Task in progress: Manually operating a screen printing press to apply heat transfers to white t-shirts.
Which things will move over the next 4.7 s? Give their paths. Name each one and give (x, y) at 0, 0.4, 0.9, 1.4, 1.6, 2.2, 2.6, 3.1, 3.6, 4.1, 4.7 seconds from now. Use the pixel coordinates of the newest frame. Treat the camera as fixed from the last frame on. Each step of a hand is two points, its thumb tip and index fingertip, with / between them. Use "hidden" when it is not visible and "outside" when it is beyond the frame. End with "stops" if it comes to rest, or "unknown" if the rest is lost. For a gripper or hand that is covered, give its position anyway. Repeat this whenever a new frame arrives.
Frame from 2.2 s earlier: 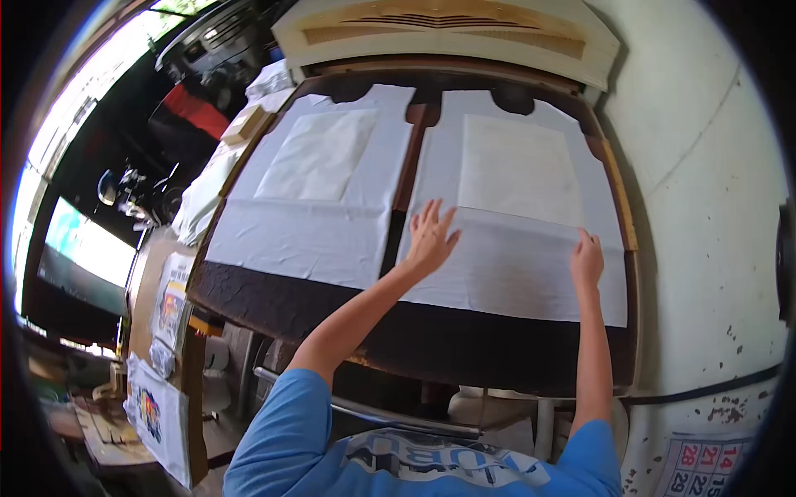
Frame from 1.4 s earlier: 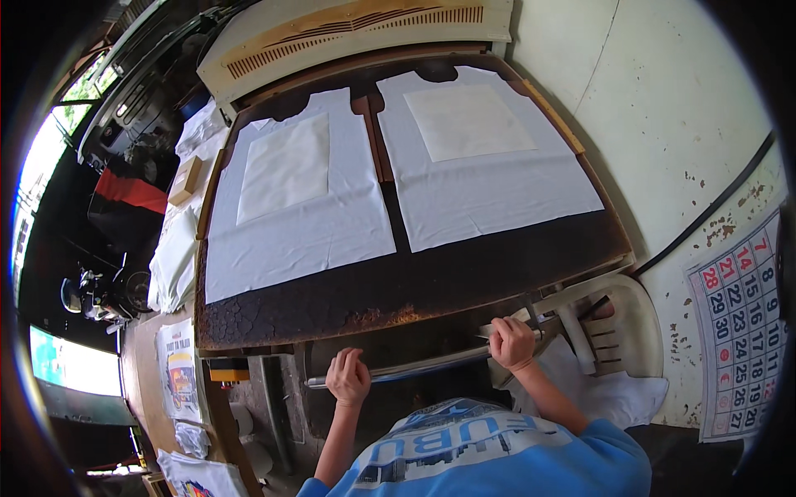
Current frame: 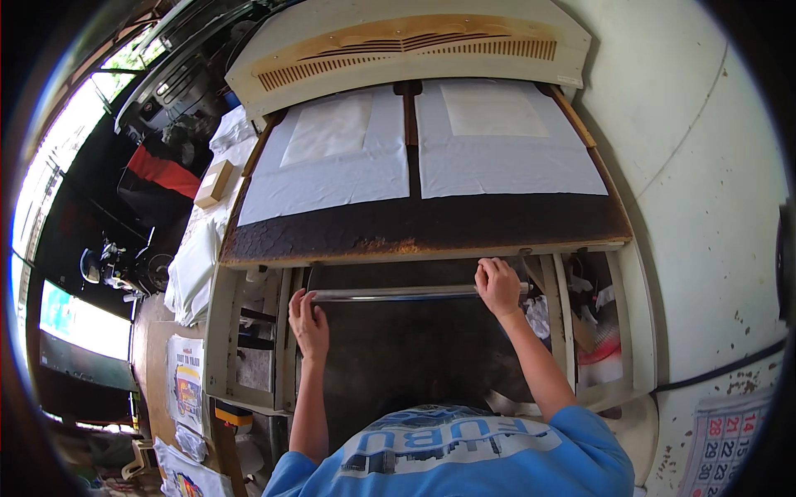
sliding heat press tray with metal handle: (414, 180) (411, 137) (401, 117) (390, 112) (381, 105) (364, 107) (380, 109) (377, 111) (367, 114) (378, 90) (378, 90)
left hand: (316, 309)/(313, 294) (283, 314)/(273, 306) (302, 305)/(289, 310) (310, 308)/(293, 317) (308, 308)/(291, 318) (309, 317)/(290, 325) (307, 322)/(289, 330) (307, 320)/(290, 327) (307, 320)/(292, 330) (246, 346)/(235, 343) (257, 479)/(248, 477)
right hand: (483, 269)/(485, 266) (418, 221)/(421, 217) (426, 163)/(435, 169) (426, 124)/(434, 130) (423, 114)/(431, 119) (415, 104)/(432, 101) (410, 105)/(425, 101) (415, 105)/(430, 96) (394, 113)/(406, 104) (255, 259)/(248, 262) (290, 251)/(286, 251)

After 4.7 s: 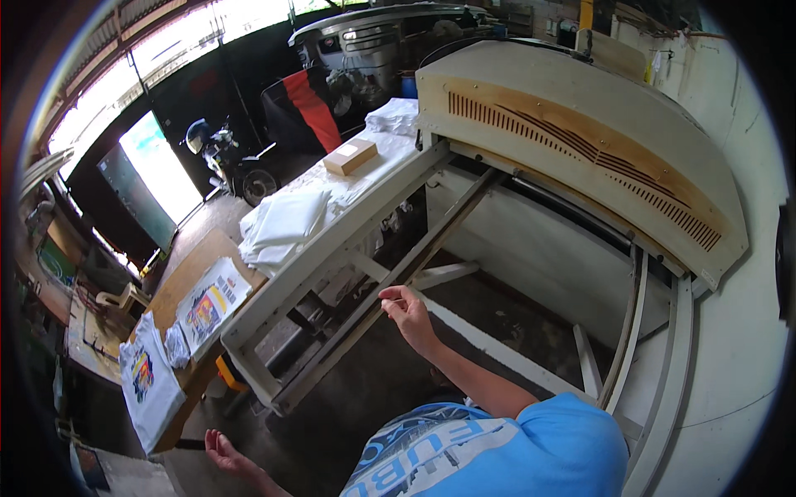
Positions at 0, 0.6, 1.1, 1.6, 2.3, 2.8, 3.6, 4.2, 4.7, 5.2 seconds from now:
white sleeveless shirt with colorful print: (147, 379) (147, 379) (147, 379) (147, 379) (147, 379) (153, 379) (158, 383) stops
left hand: (214, 442)/(207, 433) outside outside outside (186, 429)/(195, 429) (187, 403)/(198, 405) (193, 399)/(198, 400) (197, 404)/(199, 405) (197, 400)/(200, 400) (202, 412)/(205, 412)
right hand: (387, 302)/(383, 296) (311, 377)/(308, 376) (249, 343)/(258, 348) (240, 353)/(260, 347) (245, 345)/(263, 348) (267, 343)/(284, 351) stops

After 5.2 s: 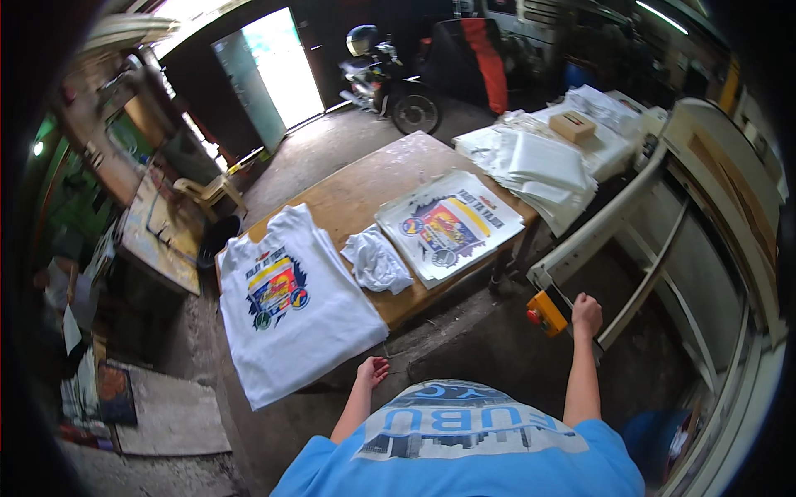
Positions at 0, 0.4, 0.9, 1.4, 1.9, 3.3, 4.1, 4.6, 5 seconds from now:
left hand: (376, 357)/(380, 357) (394, 379)/(394, 381) (389, 393)/(388, 399) (387, 393)/(386, 393) (389, 410)/(388, 408) (399, 394)/(398, 397) (406, 387)/(404, 392) (412, 372)/(409, 372) (404, 382)/(401, 384)
right hand: (585, 293)/(584, 303) (586, 291)/(585, 301) (587, 290)/(588, 297) (575, 264)/(578, 273) (580, 281)/(581, 291) (588, 295)/(588, 304) stops

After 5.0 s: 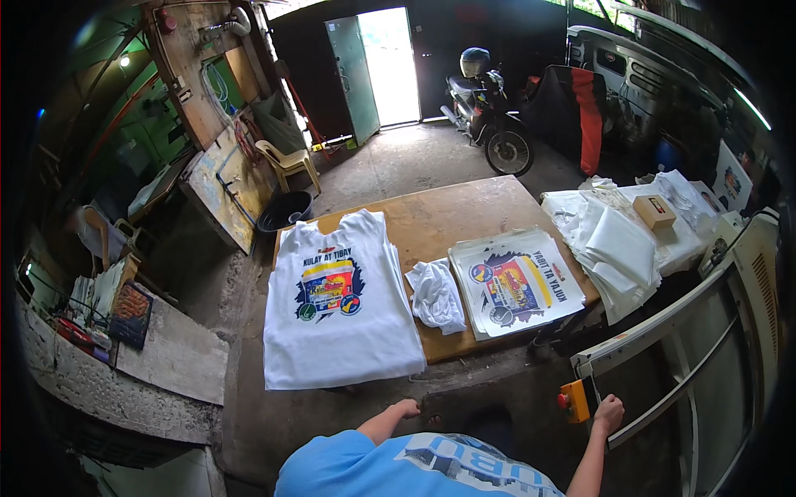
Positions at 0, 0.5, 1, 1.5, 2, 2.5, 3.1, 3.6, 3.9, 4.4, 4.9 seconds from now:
left hand: (419, 414)/(415, 415) (427, 406)/(423, 406) (437, 405)/(432, 402) (440, 401)/(438, 400) (410, 403)/(405, 402) (441, 406)/(441, 403) (402, 384)/(402, 382) (421, 371)/(410, 343) (416, 357)/(415, 345) (412, 344)/(411, 338) (411, 344)/(411, 334)

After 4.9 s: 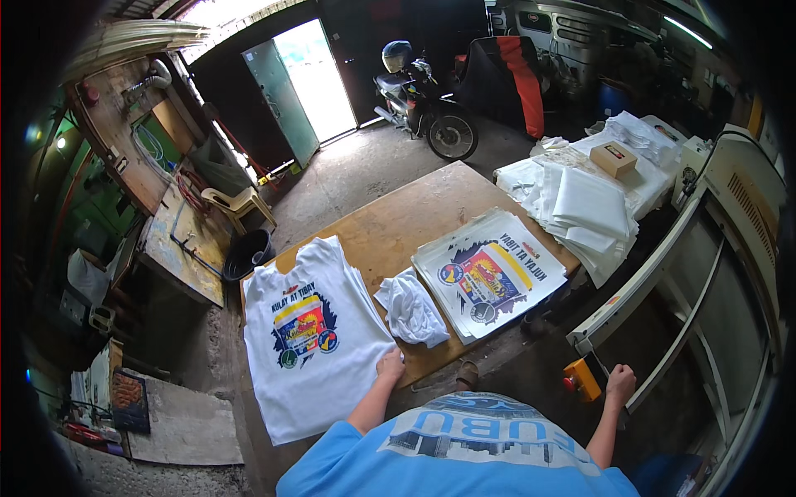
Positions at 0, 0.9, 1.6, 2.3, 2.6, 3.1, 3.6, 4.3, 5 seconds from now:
left hand: (401, 362)/(399, 353) (403, 380)/(396, 371) (400, 365)/(394, 363) (380, 325)/(374, 321) (366, 311)/(364, 309) (364, 298)/(360, 291) (374, 305)/(365, 296) (405, 371)/(394, 356) (409, 379)/(404, 371)

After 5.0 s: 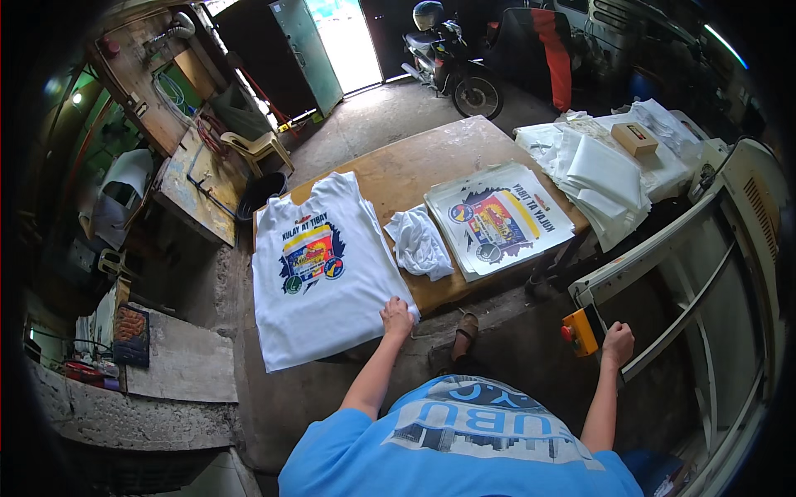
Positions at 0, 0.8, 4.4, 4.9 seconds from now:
white sleeveless shirt with colorful print: (323, 267) (325, 266) (355, 330) (355, 330)
left hand: (409, 315)/(406, 306) (402, 282)/(395, 280) (616, 372)/(612, 354) (601, 364)/(601, 342)
right hand: (623, 325)/(619, 333) (624, 328)/(620, 336) outside outside

